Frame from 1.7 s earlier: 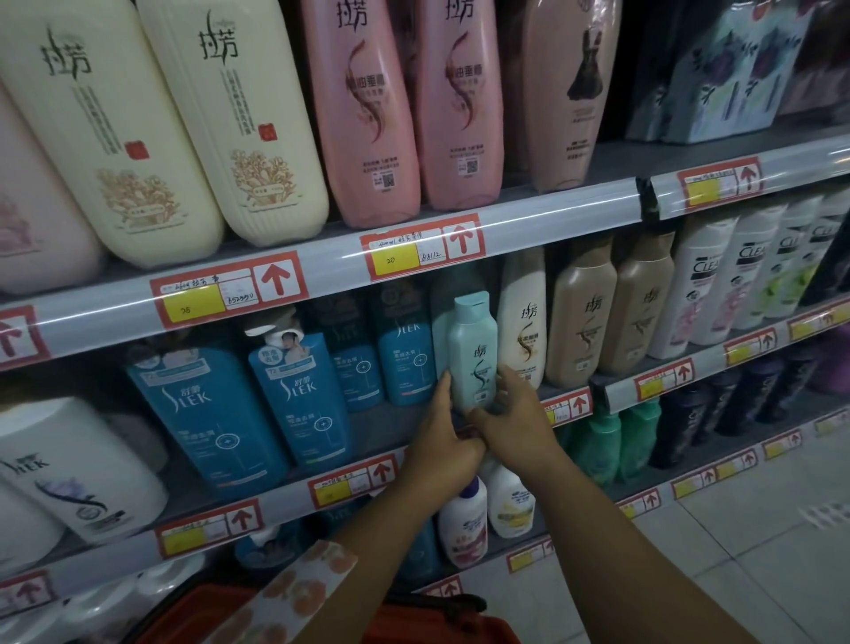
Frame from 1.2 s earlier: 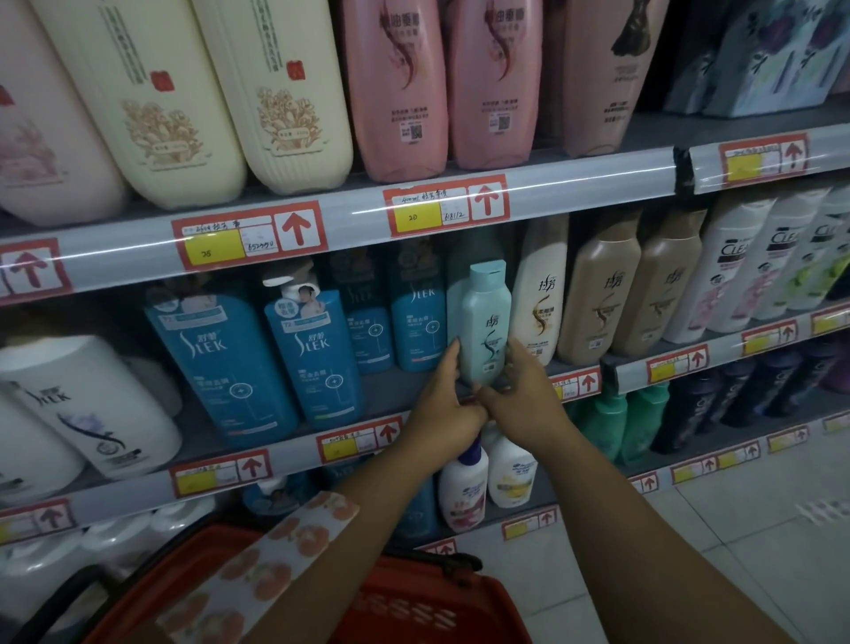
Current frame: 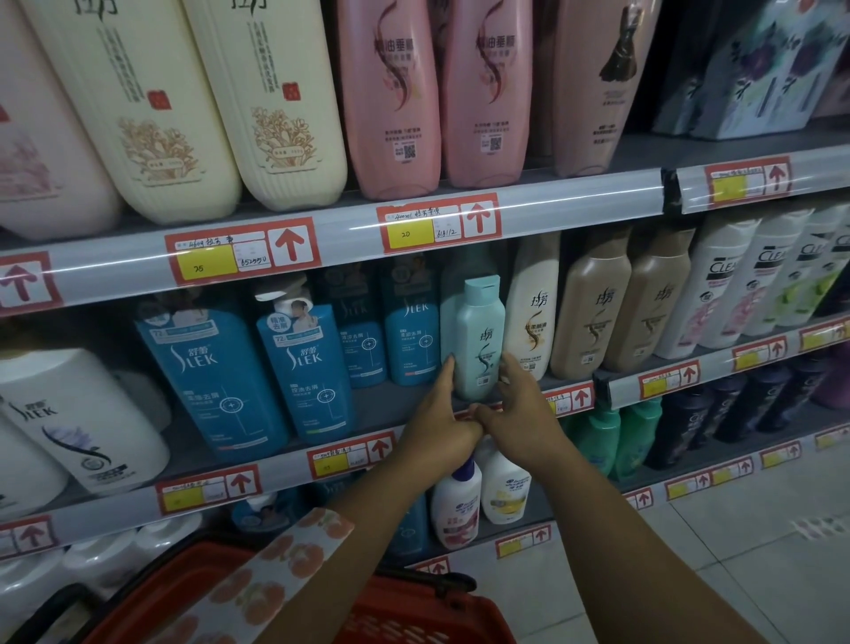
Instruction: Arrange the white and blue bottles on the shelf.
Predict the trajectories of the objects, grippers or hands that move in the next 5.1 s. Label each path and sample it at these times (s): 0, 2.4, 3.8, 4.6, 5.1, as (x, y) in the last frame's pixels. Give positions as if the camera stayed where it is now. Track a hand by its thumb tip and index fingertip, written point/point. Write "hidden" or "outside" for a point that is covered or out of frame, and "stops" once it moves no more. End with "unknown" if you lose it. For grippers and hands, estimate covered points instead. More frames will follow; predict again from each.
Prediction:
tall cream shampoo bottle: (533, 308) (538, 318) (524, 333) stops
red shopping basket: (319, 611) (319, 611) (319, 611) (319, 611) outside
left hand: (482, 430)/(461, 351) (554, 249)/(553, 259) (377, 501)/(390, 449) (125, 614)/(127, 519) outside/(105, 551)
right hand: (473, 413)/(474, 361) (523, 411)/(541, 364) (529, 432)/(537, 351) (299, 538)/(298, 449) (219, 602)/(237, 531)

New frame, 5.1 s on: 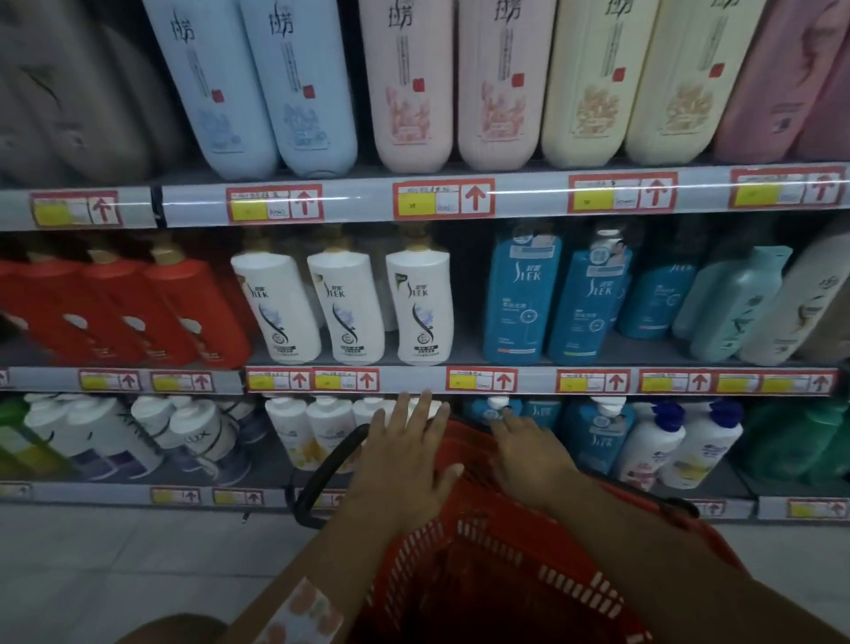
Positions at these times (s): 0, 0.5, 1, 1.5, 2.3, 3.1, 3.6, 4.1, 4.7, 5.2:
red shopping basket: (511, 564) (501, 584) (489, 586) (483, 630) (450, 582) stops
blue Slek pump bottle: (598, 436) (598, 436) (598, 436) (598, 436) (598, 436) (595, 442) (589, 443) (567, 441) (547, 440) (547, 439)
left hand: (462, 458)/(447, 395) (425, 471)/(411, 409) (409, 493)/(396, 424) (439, 512)/(434, 448) (600, 463)/(587, 411) (589, 473)/(592, 415) (572, 484)/(574, 420) (546, 460)/(556, 416) (527, 456)/(539, 406) (530, 453)/(539, 406)
right hand: (491, 458)/(493, 417) (475, 471)/(467, 448) (471, 480)/(463, 471) (450, 536)/(432, 505) (639, 472)/(627, 411) (601, 407)/(601, 396) (598, 407)/(600, 401) (575, 409)/(575, 403) (549, 404)/(551, 400) (548, 405)/(550, 399)

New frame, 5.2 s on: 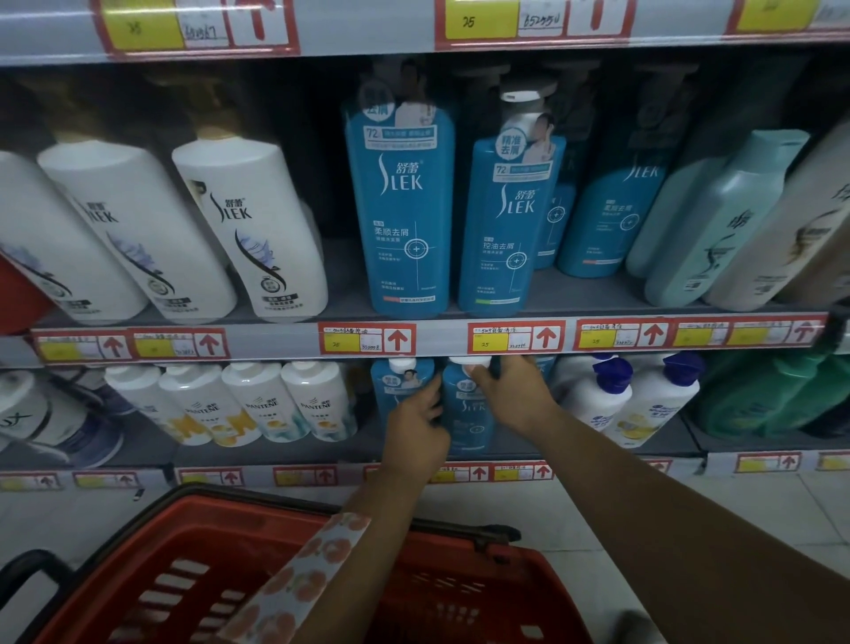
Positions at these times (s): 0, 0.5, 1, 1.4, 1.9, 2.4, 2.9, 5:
white pump bottle with pink label: (594, 400) (594, 400) (594, 400) (591, 409) (588, 406) (590, 406) (599, 401) (611, 403)
white pump bottle with yellow label: (653, 401) (653, 401) (653, 401) (653, 401) (653, 401) (653, 401) (637, 402) (632, 410)
left hand: (445, 424)/(455, 367) (446, 422)/(450, 368) (457, 422)/(474, 382) (595, 445)/(570, 392) (587, 468)/(576, 383) (593, 469)/(574, 383) (617, 455)/(620, 410) (667, 476)/(644, 405)
right hand: (468, 365)/(473, 356) (467, 365)/(472, 354) (525, 421)/(521, 360) (628, 409)/(628, 368) (621, 382)/(612, 352) (618, 378)/(615, 354) (713, 400)/(696, 396) (672, 381)/(674, 358)

